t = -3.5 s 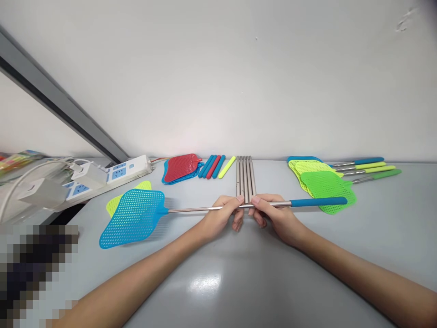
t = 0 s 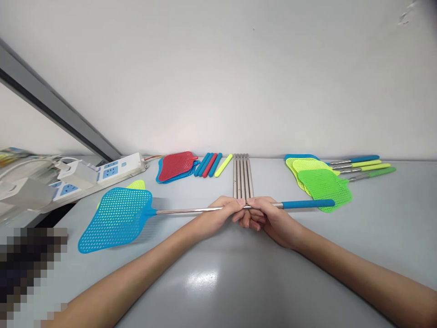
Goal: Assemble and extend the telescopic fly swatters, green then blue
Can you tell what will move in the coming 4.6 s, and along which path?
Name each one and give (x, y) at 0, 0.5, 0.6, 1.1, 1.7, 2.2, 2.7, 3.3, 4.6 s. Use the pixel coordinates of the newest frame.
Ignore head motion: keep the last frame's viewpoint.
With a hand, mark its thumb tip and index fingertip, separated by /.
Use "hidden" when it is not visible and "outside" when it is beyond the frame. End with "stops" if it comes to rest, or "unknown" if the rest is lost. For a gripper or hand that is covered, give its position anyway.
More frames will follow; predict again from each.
right hand: (248, 201)/(236, 220) (247, 203)/(241, 221) (246, 203)/(243, 222) (247, 203)/(256, 222) stops

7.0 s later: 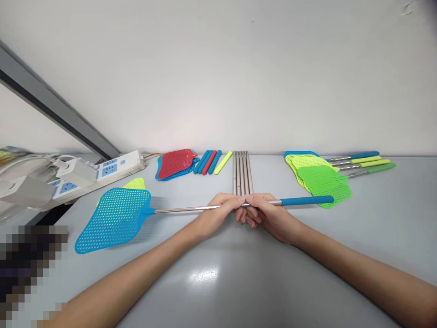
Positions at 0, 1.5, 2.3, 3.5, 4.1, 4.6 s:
left hand: (245, 198)/(238, 220) (244, 199)/(239, 220) (245, 198)/(238, 220) (244, 196)/(238, 221) (241, 194)/(224, 212) (238, 191)/(222, 208)
right hand: (246, 198)/(259, 219) (246, 198)/(259, 219) (246, 198)/(259, 219) (246, 197)/(260, 219) (249, 194)/(268, 208) (252, 192)/(270, 205)

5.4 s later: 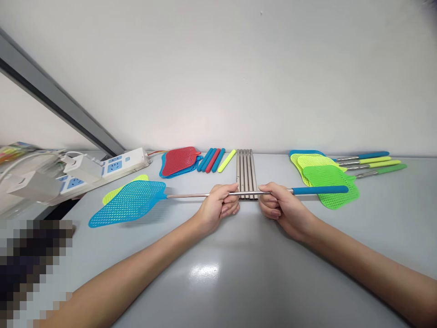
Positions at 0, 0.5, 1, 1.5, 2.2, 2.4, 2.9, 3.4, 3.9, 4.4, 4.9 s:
left hand: (238, 185)/(223, 204) (234, 181)/(218, 200) (228, 177)/(212, 194) (229, 178)/(215, 197) (235, 181)/(222, 205) (236, 186)/(224, 206) (237, 188)/(225, 208) (239, 187)/(227, 209) stops
right hand: (260, 187)/(278, 199) (260, 184)/(281, 196) (265, 180)/(286, 190) (265, 181)/(285, 192) (262, 181)/(279, 198) (262, 181)/(278, 199) (261, 181)/(276, 200) (263, 182)/(274, 201) stops

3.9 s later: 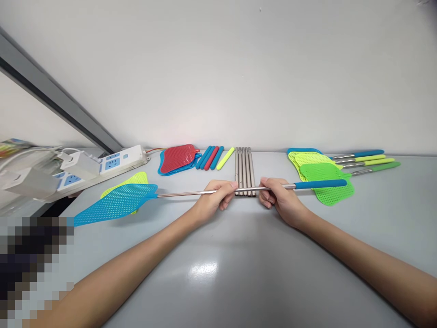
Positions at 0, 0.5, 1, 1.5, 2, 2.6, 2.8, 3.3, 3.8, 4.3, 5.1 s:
blue telescopic fly swatter: (213, 192) (213, 192) (213, 192) (213, 191) (212, 192) (198, 198) (202, 207) (202, 203) (205, 192) (206, 192) (207, 189)
left hand: (237, 183)/(227, 205) (236, 183)/(226, 205) (237, 183)/(228, 205) (237, 182)/(228, 205) (237, 182)/(228, 206) (244, 195)/(232, 215) (249, 198)/(234, 218) (244, 193)/(233, 215) (242, 186)/(236, 210) (238, 185)/(224, 202) (232, 180)/(218, 196)
right hand: (260, 178)/(271, 198) (260, 178)/(271, 198) (260, 179)/(271, 199) (260, 179)/(271, 198) (260, 177)/(270, 199) (256, 181)/(268, 206) (250, 190)/(262, 214) (249, 191)/(260, 214) (250, 185)/(266, 204) (252, 185)/(272, 199) (265, 177)/(286, 186)

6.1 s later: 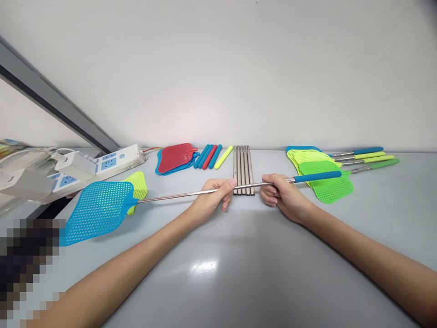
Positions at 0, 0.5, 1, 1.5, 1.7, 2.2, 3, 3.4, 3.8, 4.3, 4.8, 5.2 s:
blue telescopic fly swatter: (202, 192) (202, 193) (200, 194) (201, 191) (197, 203) (189, 200) (189, 201) (188, 203) (188, 204) (187, 205) (186, 207) (186, 208)
left hand: (236, 182)/(225, 203) (240, 186)/(228, 207) (242, 187)/(229, 207) (236, 183)/(225, 206) (247, 196)/(233, 216) (242, 192)/(236, 216) (244, 192)/(237, 214) stops
right hand: (262, 176)/(279, 191) (262, 176)/(276, 193) (260, 176)/(274, 194) (258, 177)/(271, 200) (251, 187)/(263, 212) (248, 188)/(260, 212) (249, 187)/(262, 211) stops

